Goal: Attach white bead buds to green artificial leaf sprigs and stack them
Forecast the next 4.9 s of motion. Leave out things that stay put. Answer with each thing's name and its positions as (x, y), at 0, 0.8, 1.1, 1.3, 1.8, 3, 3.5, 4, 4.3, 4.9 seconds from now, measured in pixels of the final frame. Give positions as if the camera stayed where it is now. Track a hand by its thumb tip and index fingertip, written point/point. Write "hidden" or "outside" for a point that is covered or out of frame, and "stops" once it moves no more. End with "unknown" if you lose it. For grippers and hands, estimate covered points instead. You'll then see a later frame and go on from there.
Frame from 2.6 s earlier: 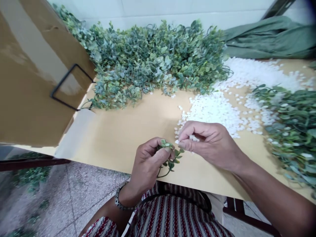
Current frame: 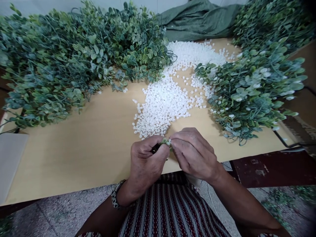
green artificial leaf sprig: (165, 144) (167, 145) (167, 143) (168, 143) (166, 147) (167, 144) (162, 146) (156, 147) stops
white bead bud: (169, 140) (171, 140) (173, 137) (174, 139) (171, 140) hidden (169, 140) (163, 139) (164, 144) (165, 146)
left hand: (165, 146)/(172, 155) (169, 145)/(173, 156) (173, 143)/(174, 147) (171, 144)/(173, 147) (169, 142)/(168, 147) (167, 147)/(170, 155) (165, 142)/(171, 146) (158, 139)/(156, 138) (160, 142)/(158, 143) (160, 144)/(158, 145)
right hand: (172, 150)/(167, 146) (174, 149)/(169, 146) (177, 143)/(174, 140) (177, 143)/(172, 139) (174, 144)/(171, 142) (173, 152)/(171, 150) (180, 144)/(175, 138) (173, 125)/(171, 130) (176, 128)/(175, 132) (183, 130)/(181, 132)

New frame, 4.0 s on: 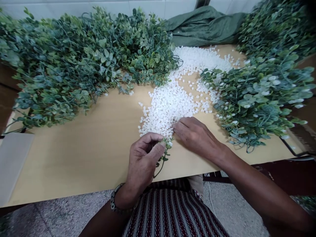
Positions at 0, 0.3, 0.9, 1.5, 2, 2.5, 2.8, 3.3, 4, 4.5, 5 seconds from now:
green artificial leaf sprig: (164, 152) (166, 155) (166, 154) (182, 152) (179, 154) (179, 155) (179, 152) (180, 151) (179, 152) stops
white bead bud: (171, 144) (172, 149) (174, 151) (188, 154) (184, 154) (186, 152) (187, 153) (186, 154) hidden hidden hidden
left hand: (167, 143)/(164, 143) (168, 147)/(166, 147) (168, 149)/(166, 150) (183, 151)/(186, 156) (179, 152)/(180, 156) (182, 150)/(180, 153) (182, 149)/(183, 153) (182, 148)/(183, 151) (179, 144)/(181, 148) (179, 145)/(180, 149) (178, 147)/(180, 151)
right hand: (179, 129)/(177, 134) (182, 132)/(181, 137) (189, 134)/(187, 137) (185, 143)/(185, 144) (184, 149)/(179, 147) (187, 146)/(189, 146) (187, 146)/(188, 146) (187, 141)/(187, 144) (183, 141)/(185, 145) (185, 144)/(184, 146) (186, 144)/(187, 147)

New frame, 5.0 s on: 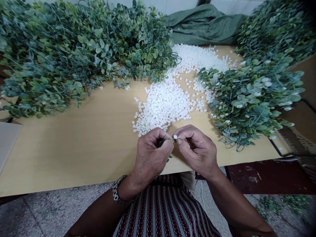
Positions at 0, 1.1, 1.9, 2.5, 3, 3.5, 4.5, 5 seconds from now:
green artificial leaf sprig: (168, 149) (161, 155) (165, 156) (165, 154) (166, 153) (168, 154) (171, 156) (174, 153)
white bead bud: (175, 137) (183, 136) hidden hidden (173, 139) (176, 139) (181, 139) (179, 139)
left hand: (170, 143)/(172, 147) (158, 141)/(158, 143) (176, 143)/(172, 143) (173, 139)/(172, 139) (172, 140)/(173, 142) (174, 142)/(175, 144) (177, 145)/(178, 150) (176, 142)/(178, 148)
right hand: (178, 141)/(178, 143) (185, 140)/(188, 143) (179, 141)/(177, 147) (178, 138)/(174, 142) (179, 142)/(175, 143) (180, 143)/(173, 141) (183, 143)/(178, 142) (181, 143)/(177, 143)

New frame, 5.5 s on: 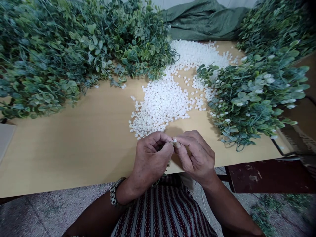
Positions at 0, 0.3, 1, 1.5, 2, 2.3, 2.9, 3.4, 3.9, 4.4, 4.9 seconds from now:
green artificial leaf sprig: (170, 155) (170, 154) (169, 146) (170, 146) (166, 159) (158, 154) (161, 141) (156, 146) (153, 147) (136, 154) (138, 153)
white bead bud: (175, 140) (174, 140) (173, 141) (172, 142) (170, 140) (157, 131) (147, 121) (144, 130) (142, 135) (124, 135) (128, 134)
left hand: (171, 143)/(175, 148) (172, 142)/(175, 147) (168, 145)/(172, 135) (168, 142)/(174, 135) (170, 140)/(171, 131) (160, 132)/(158, 122) (141, 135)/(145, 111) (168, 145)/(165, 139) (162, 142)/(162, 139) (141, 134)/(140, 139) (148, 136)/(144, 139)
right hand: (177, 144)/(172, 142) (176, 144)/(172, 141) (173, 146)/(170, 141) (175, 146)/(169, 142) (176, 147)/(169, 136) (176, 147)/(168, 129) (171, 139)/(172, 133) (161, 144)/(167, 138) (156, 145)/(163, 135) (175, 129)/(170, 130) (170, 125)/(166, 129)

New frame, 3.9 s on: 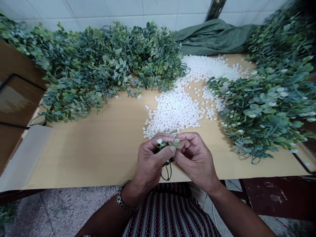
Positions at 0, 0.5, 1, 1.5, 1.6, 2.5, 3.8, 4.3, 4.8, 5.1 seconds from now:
green artificial leaf sprig: (168, 152) (153, 158) (155, 157) (161, 157) (161, 158) (171, 161) (171, 161) (173, 161) stops
white bead bud: (159, 141) (144, 140) (147, 139) (153, 141) (153, 142) (165, 145) (167, 146) stops
white bead bud: hidden hidden hidden (179, 135) (180, 136) (182, 146) stops
left hand: (177, 148)/(178, 145) (158, 140)/(157, 144) (164, 142)/(160, 144) (170, 144)/(167, 145) (170, 144)/(168, 145) (181, 149)/(182, 153) stops
right hand: (171, 151)/(178, 141) (188, 136)/(183, 138) (182, 133)/(178, 136) (181, 134)/(180, 138) (184, 137)/(183, 140) (183, 148)/(182, 147) (185, 150)/(183, 149) (185, 149)/(183, 149) (184, 150)/(182, 147) (184, 151)/(180, 149)

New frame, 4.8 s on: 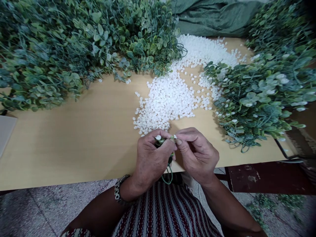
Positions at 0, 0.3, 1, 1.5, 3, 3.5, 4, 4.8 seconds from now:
green artificial leaf sprig: (167, 155) (167, 155) (171, 147) (172, 157) (148, 154) (149, 151) (167, 158) (171, 159)
white bead bud: (158, 138) (159, 138) (169, 139) (175, 139) hidden hidden hidden hidden
left hand: (173, 141)/(175, 145) (175, 142)/(175, 146) (179, 157)/(176, 121) (178, 145)/(178, 127) (157, 138)/(156, 141) (154, 135)/(154, 138) (173, 140)/(173, 145) (173, 141)/(175, 147)
right hand: (177, 141)/(176, 139) (177, 143)/(172, 141) (181, 145)/(176, 140) (178, 142)/(176, 144) (179, 124)/(174, 125) (167, 117)/(166, 122) (175, 134)/(178, 136) (179, 136)/(178, 139)

